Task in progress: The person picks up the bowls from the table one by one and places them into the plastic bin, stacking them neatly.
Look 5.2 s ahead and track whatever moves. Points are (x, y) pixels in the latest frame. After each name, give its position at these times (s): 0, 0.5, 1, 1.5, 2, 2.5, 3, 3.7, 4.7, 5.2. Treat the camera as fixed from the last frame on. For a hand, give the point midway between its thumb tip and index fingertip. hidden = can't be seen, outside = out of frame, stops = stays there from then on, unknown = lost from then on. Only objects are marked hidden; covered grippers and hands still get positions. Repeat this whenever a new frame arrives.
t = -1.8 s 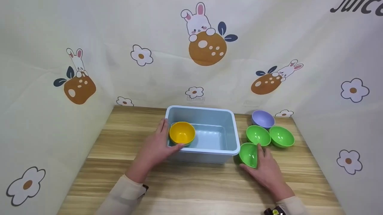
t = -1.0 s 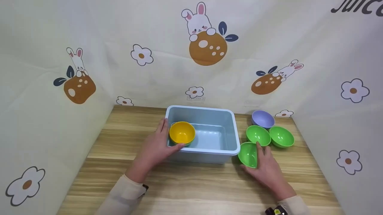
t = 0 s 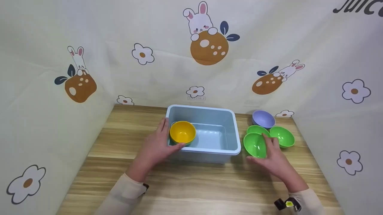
green plastic bowl: (256, 145) (260, 138) (258, 134) (252, 131) (244, 127) (235, 125) (227, 123) (215, 119) (199, 119) (192, 120)
right hand: (253, 147) (258, 139) (255, 135) (248, 132) (241, 130) (230, 127) (223, 125) (211, 121) (195, 122) (189, 123)

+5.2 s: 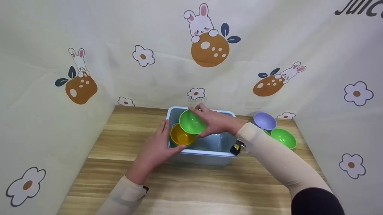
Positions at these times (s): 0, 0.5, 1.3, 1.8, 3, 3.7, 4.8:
green plastic bowl: (193, 122) (190, 122) (185, 130) (183, 132) stops
right hand: (190, 125) (186, 125) (182, 132) (180, 135) (180, 137) (186, 131) (244, 135)

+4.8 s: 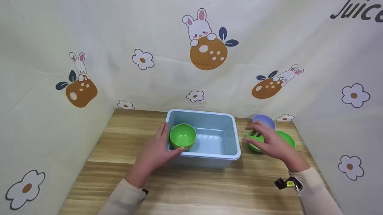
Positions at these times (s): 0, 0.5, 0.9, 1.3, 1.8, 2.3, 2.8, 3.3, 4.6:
right hand: (243, 138) (262, 147) (267, 149) (269, 148) (276, 144) (281, 145) (281, 142) (279, 142) (284, 139)

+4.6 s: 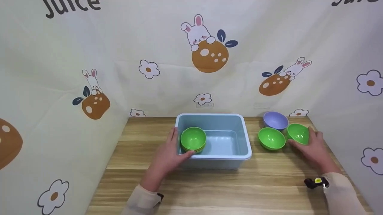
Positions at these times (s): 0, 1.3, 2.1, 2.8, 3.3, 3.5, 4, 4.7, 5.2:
green plastic bowl: (299, 134) (267, 120) (245, 118) (227, 120) (213, 122) (208, 122) (200, 123) (196, 123) (193, 128)
right hand: (298, 135) (265, 121) (242, 120) (223, 121) (210, 124) (205, 125) (197, 126) (192, 125) (190, 130)

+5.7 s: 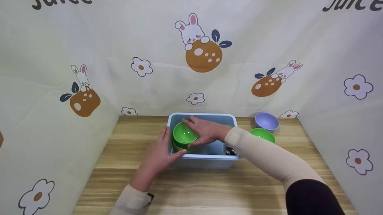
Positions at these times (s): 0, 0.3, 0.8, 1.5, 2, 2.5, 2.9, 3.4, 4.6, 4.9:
right hand: (182, 135) (181, 135) (181, 137) (180, 139) (181, 140) (181, 139) (188, 132) (205, 123) (262, 133) (263, 137)

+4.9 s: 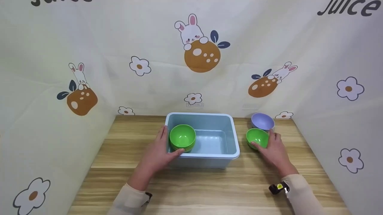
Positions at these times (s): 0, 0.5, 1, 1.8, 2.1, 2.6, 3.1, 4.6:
green plastic bowl: (257, 139) (257, 138) (256, 138) (256, 138) (257, 137) (257, 137) (257, 133) (236, 118)
right hand: (259, 137) (256, 137) (255, 137) (255, 138) (256, 138) (256, 137) (256, 132) (234, 119)

